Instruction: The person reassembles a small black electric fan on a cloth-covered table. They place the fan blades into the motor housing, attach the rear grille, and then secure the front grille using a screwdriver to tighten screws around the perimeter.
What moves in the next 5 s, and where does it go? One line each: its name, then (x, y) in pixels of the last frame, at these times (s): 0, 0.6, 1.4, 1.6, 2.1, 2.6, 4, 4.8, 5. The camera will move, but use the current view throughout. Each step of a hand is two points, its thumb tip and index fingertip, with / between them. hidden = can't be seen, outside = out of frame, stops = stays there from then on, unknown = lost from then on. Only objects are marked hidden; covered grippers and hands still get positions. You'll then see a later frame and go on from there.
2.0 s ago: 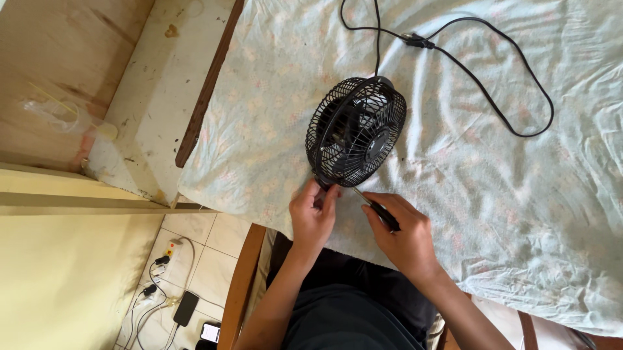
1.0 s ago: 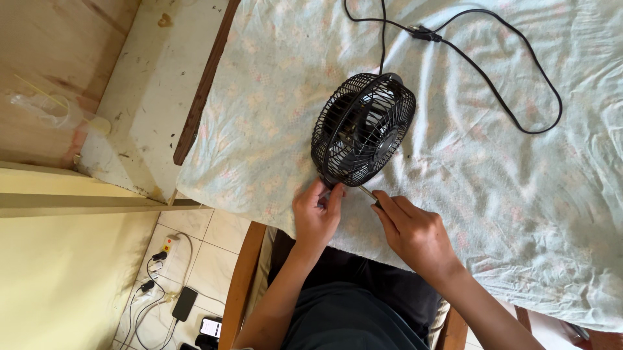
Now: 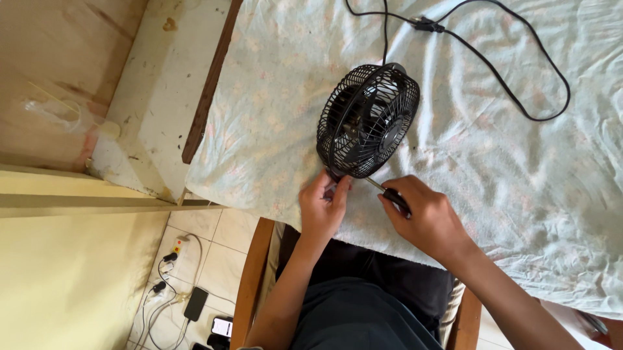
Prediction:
right hand: (382, 199)/(387, 184) (380, 196)/(383, 184) (410, 202)/(381, 177) (406, 202)/(374, 179) (381, 190)/(375, 185) (396, 201)/(382, 182) (402, 201)/(379, 178) (382, 198)/(378, 187) (380, 187)/(369, 189)

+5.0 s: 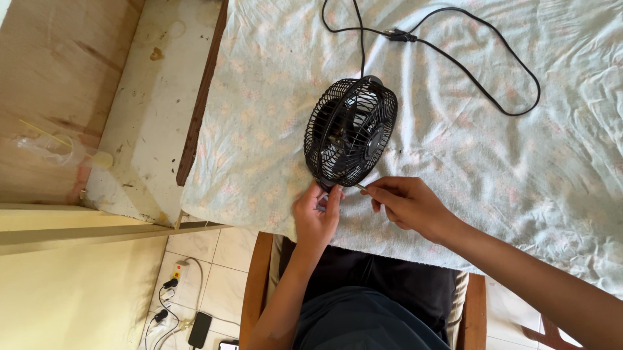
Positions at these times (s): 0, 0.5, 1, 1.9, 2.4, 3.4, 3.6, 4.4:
right hand: (370, 191)/(361, 194) (399, 202)/(373, 187) (376, 204)/(372, 189) (400, 204)/(371, 184) (376, 202)/(367, 188) (399, 206)/(371, 184) (384, 210)/(370, 185) (373, 208)/(372, 188)

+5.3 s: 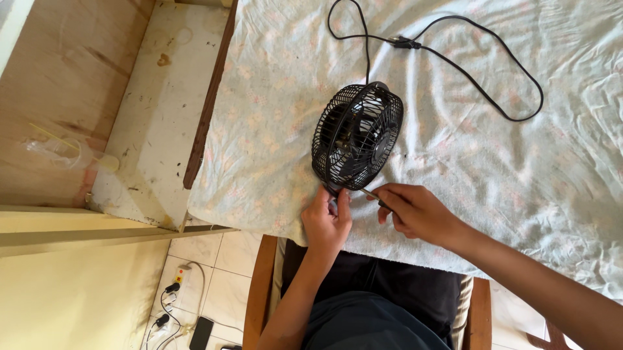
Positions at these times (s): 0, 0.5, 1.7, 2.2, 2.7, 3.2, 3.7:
small black electric fan: (357, 136) (357, 136) (357, 136) (356, 136) (355, 137) (353, 139) (349, 147)
black-handled screwdriver: (382, 200) (381, 200) (382, 201) (381, 198) (381, 201) (429, 196) (448, 181)
left hand: (345, 190)/(341, 187) (345, 191)/(342, 187) (345, 190)/(341, 186) (344, 190)/(340, 187) (344, 191)/(340, 186) (346, 195)/(340, 187) (327, 211)/(320, 193)
right hand: (384, 194)/(370, 203) (386, 208)/(376, 191) (380, 208)/(374, 191) (382, 211)/(372, 190) (377, 207)/(370, 189) (423, 199)/(424, 181) (448, 190)/(452, 178)

